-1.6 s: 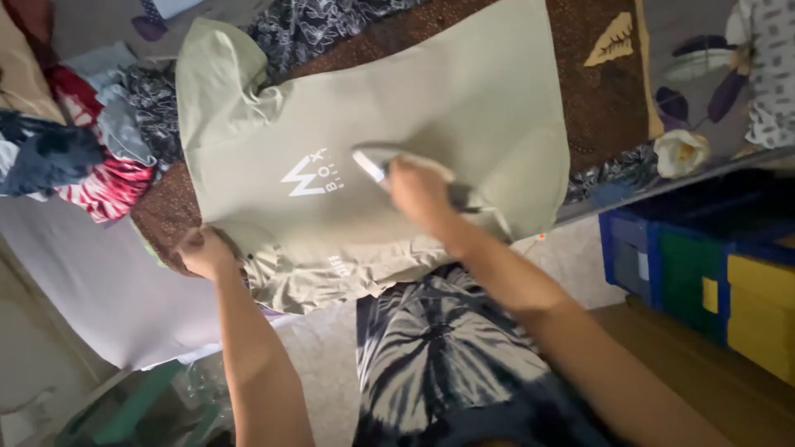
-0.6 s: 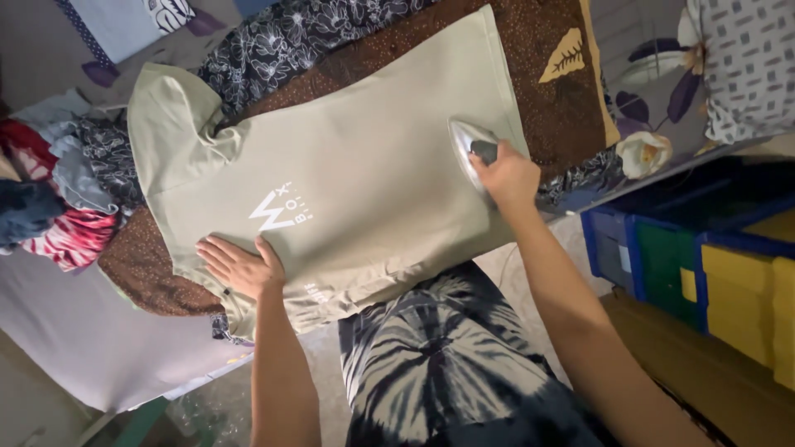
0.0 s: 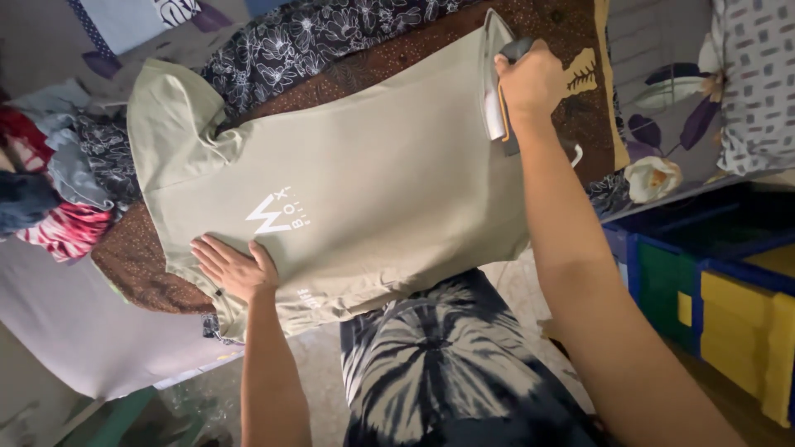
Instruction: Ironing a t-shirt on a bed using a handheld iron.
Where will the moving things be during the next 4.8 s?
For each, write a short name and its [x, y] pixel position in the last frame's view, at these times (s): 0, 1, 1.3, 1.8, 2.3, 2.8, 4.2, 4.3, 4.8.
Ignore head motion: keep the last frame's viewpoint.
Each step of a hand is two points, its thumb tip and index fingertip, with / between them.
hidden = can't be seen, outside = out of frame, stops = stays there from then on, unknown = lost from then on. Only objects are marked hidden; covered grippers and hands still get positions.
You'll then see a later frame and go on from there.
gray and silver clothes iron: [507, 93] [581, 107] [583, 103] [555, 95] [486, 90] [471, 110] [136, 259] [129, 254] [146, 257]
pale green printed t-shirt: [335, 192] [324, 194] [334, 194] [329, 199] [321, 210] [318, 221] [289, 209] [291, 207] [256, 218]
left hand: [250, 241]/[202, 238] [501, 26]/[500, 30] [508, 43]/[500, 5] [522, 266]/[523, 229] [528, 242]/[527, 238] [522, 280]/[515, 279] [159, 332]/[160, 331] [163, 330]/[166, 327] [105, 299]/[101, 296]
right hand: [503, 58]/[526, 62] [580, 94]/[602, 102] [581, 89]/[601, 98] [555, 82]/[579, 81] [481, 70]/[504, 65] [465, 92]/[491, 90] [118, 258]/[124, 246] [110, 247]/[116, 237] [118, 245]/[130, 236]

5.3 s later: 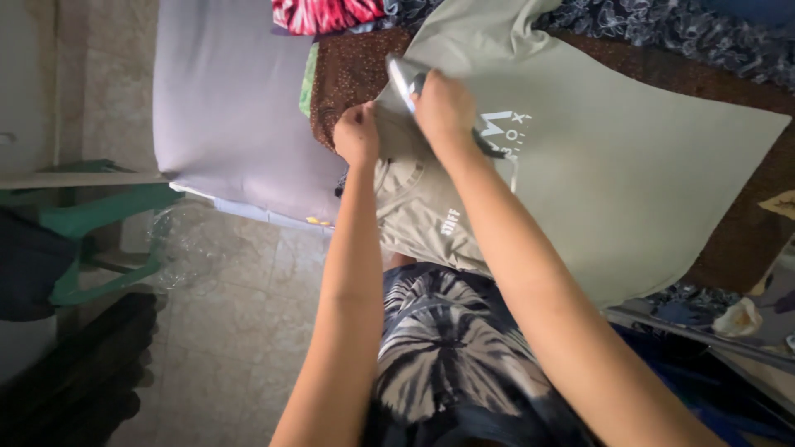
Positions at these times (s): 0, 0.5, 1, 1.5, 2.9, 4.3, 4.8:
gray and silver clothes iron: [431, 106] [465, 201] [402, 181] [595, 229] [682, 155] outside outside
pale green printed t-shirt: [559, 161] [538, 176] [550, 191] [525, 179] [539, 154] [548, 158] [608, 179]
left hand: [369, 105]/[367, 110] [341, 151]/[333, 148] [368, 212]/[351, 218] [361, 203]/[345, 209] [449, 148]/[389, 130] [439, 9]/[402, 6] [436, 13]/[437, 11]
right hand: [417, 94]/[433, 87] [439, 194]/[463, 187] [375, 179]/[388, 163] [581, 215]/[598, 227] [637, 144]/[664, 163] [762, 130]/[791, 120] outside

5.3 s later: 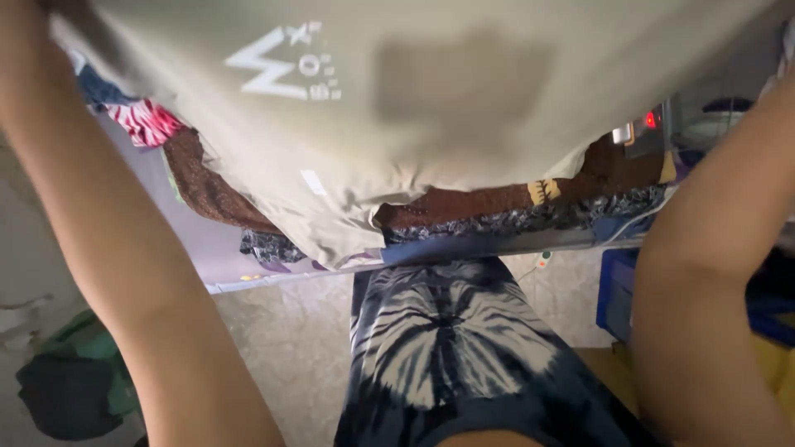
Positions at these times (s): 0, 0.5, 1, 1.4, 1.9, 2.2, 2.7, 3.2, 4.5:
gray and silver clothes iron: [642, 127] [642, 127] [642, 127] [642, 127] [642, 127] [642, 127] [642, 127] [642, 127] [554, 103]
pale green printed t-shirt: [405, 91] [404, 24] [398, 50] [387, 70] [384, 96] [386, 98] [384, 98] [385, 93] [384, 65]

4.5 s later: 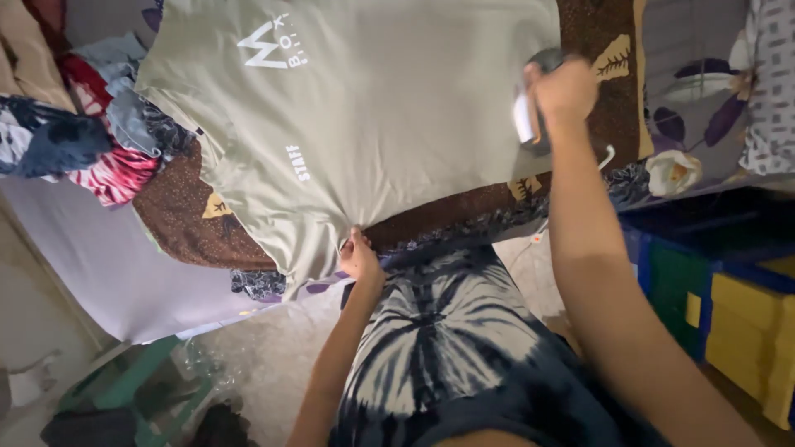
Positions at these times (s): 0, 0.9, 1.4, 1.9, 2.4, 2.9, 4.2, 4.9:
gray and silver clothes iron: [538, 106] [537, 155] [563, 173] [474, 200] [421, 221] [510, 192] [515, 193] [566, 174]
pale green printed t-shirt: [360, 89] [383, 111] [389, 121] [389, 125] [393, 124] [393, 125] [396, 129] [388, 131]
left hand: [351, 230]/[362, 240] [363, 240]/[372, 247] [367, 241]/[375, 248] [369, 240]/[373, 246] [367, 242]/[372, 245] [365, 244]/[370, 246] [294, 228]/[284, 241] [432, 220]/[433, 222]
right hand: [535, 69]/[553, 75] [516, 172]/[539, 160] [538, 190]/[568, 176] [450, 223]/[467, 209] [407, 245]/[418, 235] [490, 217]/[510, 203] [492, 215]/[517, 202] [547, 180]/[583, 177]

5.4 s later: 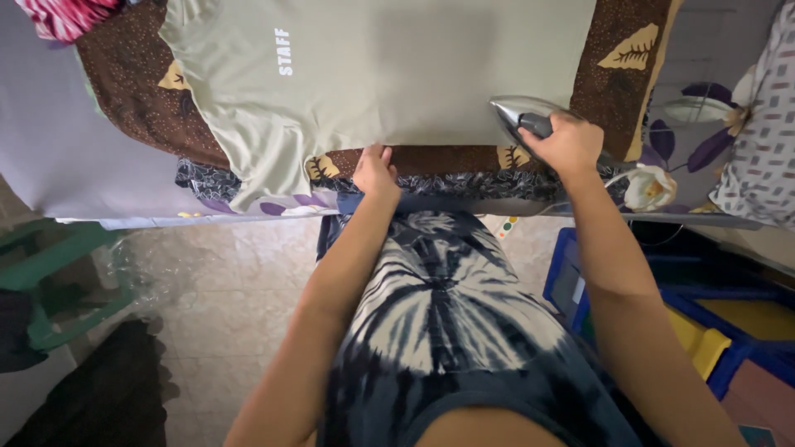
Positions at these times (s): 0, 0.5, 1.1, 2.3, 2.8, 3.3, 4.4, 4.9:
gray and silver clothes iron: [542, 129] [541, 128] [471, 118] [387, 132] [476, 130] [475, 120] [482, 47] [593, 1]
pale green printed t-shirt: [370, 35] [370, 36] [374, 34] [394, 30] [371, 10] stops
left hand: [377, 143]/[376, 145] [394, 141]/[397, 148] [303, 151]/[308, 165] [319, 166]/[328, 170] outside/[494, 375] outside/[507, 355] [444, 172]/[434, 115] [447, 162]/[430, 108]
right hand: [519, 131]/[553, 132] [520, 131]/[553, 131] [448, 133]/[473, 122] [365, 159]/[382, 144] [452, 139]/[483, 138] [452, 127]/[478, 126] [470, 46]/[496, 41] outside

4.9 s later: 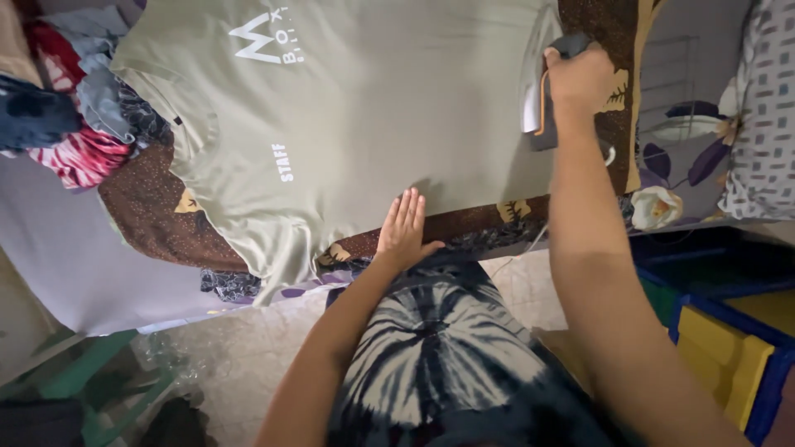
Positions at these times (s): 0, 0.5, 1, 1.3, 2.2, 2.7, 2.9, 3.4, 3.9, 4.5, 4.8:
gray and silver clothes iron: [549, 84] [517, 134] [512, 129] [520, 110] [469, 43] [308, 129] [277, 136] [241, 168] [242, 194] [274, 129] [261, 175]
pale green printed t-shirt: [350, 93] [350, 93] [323, 110] [324, 106] [378, 100] [407, 91] [407, 93] [413, 87] stops
left hand: [441, 241]/[417, 195] [445, 19]/outside outside outside [226, 212]/[211, 224] [215, 213]/[215, 218] [211, 219]/[214, 223] [238, 239]/[247, 245] [238, 243]/[243, 246] [237, 250]/[243, 252] [239, 255]/[247, 255]
right hand: [550, 51]/[575, 59] [495, 139]/[520, 126] [489, 146]/[507, 142] [498, 123]/[517, 122] [445, 61]/[464, 40] [293, 150]/[302, 131] [262, 159]/[270, 140] [226, 188]/[232, 170] [229, 217]/[238, 199] [256, 142]/[275, 125] [253, 199]/[259, 180]

